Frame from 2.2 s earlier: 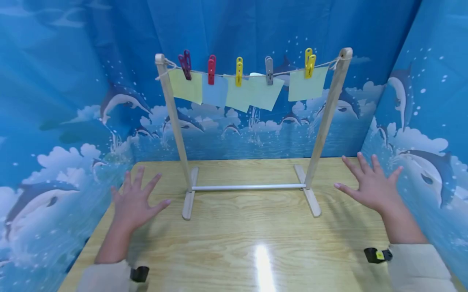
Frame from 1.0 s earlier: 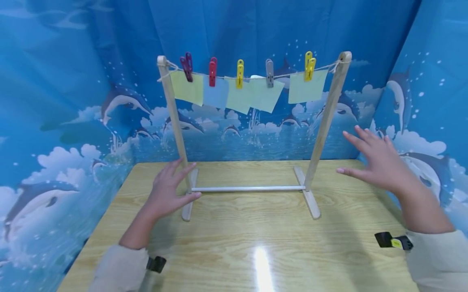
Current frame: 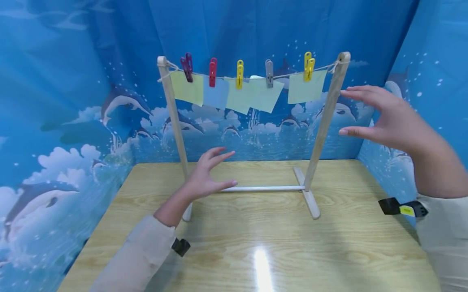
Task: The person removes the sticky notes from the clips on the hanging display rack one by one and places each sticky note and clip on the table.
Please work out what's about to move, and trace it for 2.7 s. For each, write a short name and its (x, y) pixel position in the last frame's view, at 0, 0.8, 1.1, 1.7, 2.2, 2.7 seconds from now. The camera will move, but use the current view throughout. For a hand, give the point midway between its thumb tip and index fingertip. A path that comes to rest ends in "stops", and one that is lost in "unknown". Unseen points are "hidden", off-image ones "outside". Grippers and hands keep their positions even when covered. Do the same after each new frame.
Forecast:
left hand: (235, 167) (263, 157) (271, 149) (286, 138) (290, 130) (294, 114)
right hand: (342, 113) (343, 81) (338, 73) (325, 61) (323, 57) (312, 55)

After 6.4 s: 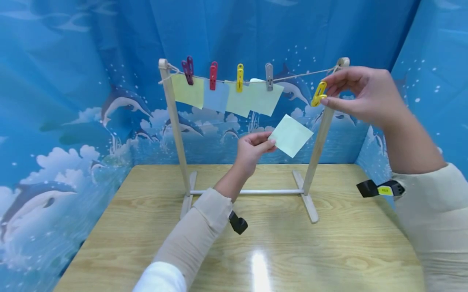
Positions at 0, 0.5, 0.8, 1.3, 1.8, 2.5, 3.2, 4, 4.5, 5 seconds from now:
yellow clothespin: (319, 94) (320, 111) (319, 120) (318, 131) (316, 142) (320, 152) (322, 162) (330, 167) (334, 170) (337, 174)
pale green sticky note: (290, 135) (284, 143) (280, 147) (273, 154) (267, 158) (252, 161) (233, 168) (205, 176) (190, 179) (176, 184)
left hand: (275, 136) (269, 143) (265, 148) (258, 153) (252, 158) (237, 161) (217, 169) (190, 178) (175, 184) (161, 190)
right hand: (324, 92) (326, 108) (324, 117) (322, 129) (320, 141) (324, 150) (327, 160) (335, 167) (340, 171) (344, 176)

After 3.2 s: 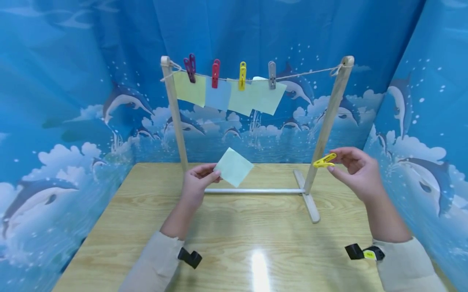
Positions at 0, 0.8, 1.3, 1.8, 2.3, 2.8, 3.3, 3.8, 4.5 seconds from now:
yellow clothespin: (325, 161) (332, 167) (336, 170) (339, 174) (345, 182) (351, 190) (353, 194) (347, 199) (345, 196)
pale green sticky note: (234, 167) (206, 174) (191, 177) (177, 182) (166, 188) (160, 191) stops
left hand: (218, 168) (191, 176) (176, 182) (162, 188) (152, 195) (146, 196) stops
right hand: (330, 159) (338, 167) (342, 171) (346, 176) (352, 184) (356, 192) (358, 197) (351, 202) (349, 200)

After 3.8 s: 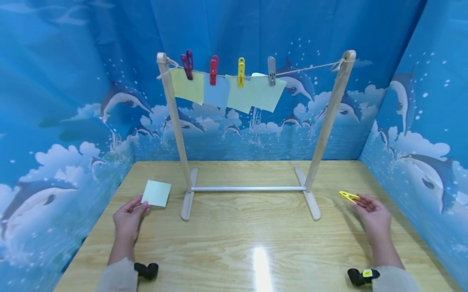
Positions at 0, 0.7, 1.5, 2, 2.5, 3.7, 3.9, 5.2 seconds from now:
left hand: (145, 198) (148, 198) (150, 198) (148, 197) (150, 195) (172, 182) (175, 180) (201, 167)
right hand: (353, 199) (351, 197) (347, 198) (345, 199) (347, 195) (339, 177) (337, 176) (328, 158)

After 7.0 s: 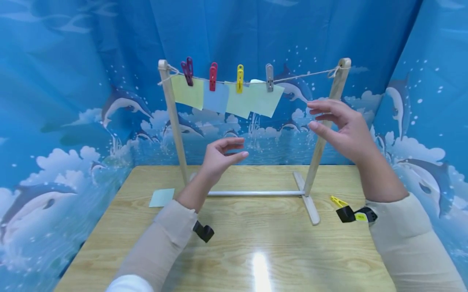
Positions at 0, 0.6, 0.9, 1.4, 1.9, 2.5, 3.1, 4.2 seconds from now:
left hand: (246, 146) (255, 136) (258, 133) (261, 125) (266, 120) (265, 115) (263, 114) (263, 120)
right hand: (309, 114) (296, 93) (290, 81) (279, 67) (270, 63) (267, 69) (270, 72) (279, 70)

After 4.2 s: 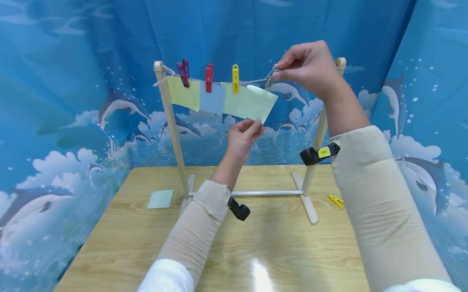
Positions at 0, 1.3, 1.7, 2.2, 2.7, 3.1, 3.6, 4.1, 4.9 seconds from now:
gray clothespin: (272, 77) (286, 89) (287, 97) (289, 108) (293, 123) (297, 135) (302, 140) (311, 150) (332, 169)
pale green sticky note: (260, 104) (251, 120) (248, 128) (242, 139) (235, 145) (232, 148) (223, 156) (204, 160) (176, 172)
left hand: (260, 120) (251, 135) (245, 143) (236, 153) (229, 158) (224, 161) (214, 166) (194, 169) (165, 180)
right hand: (274, 70) (293, 86) (293, 95) (293, 106) (299, 120) (300, 131) (308, 139) (316, 149) (338, 169)

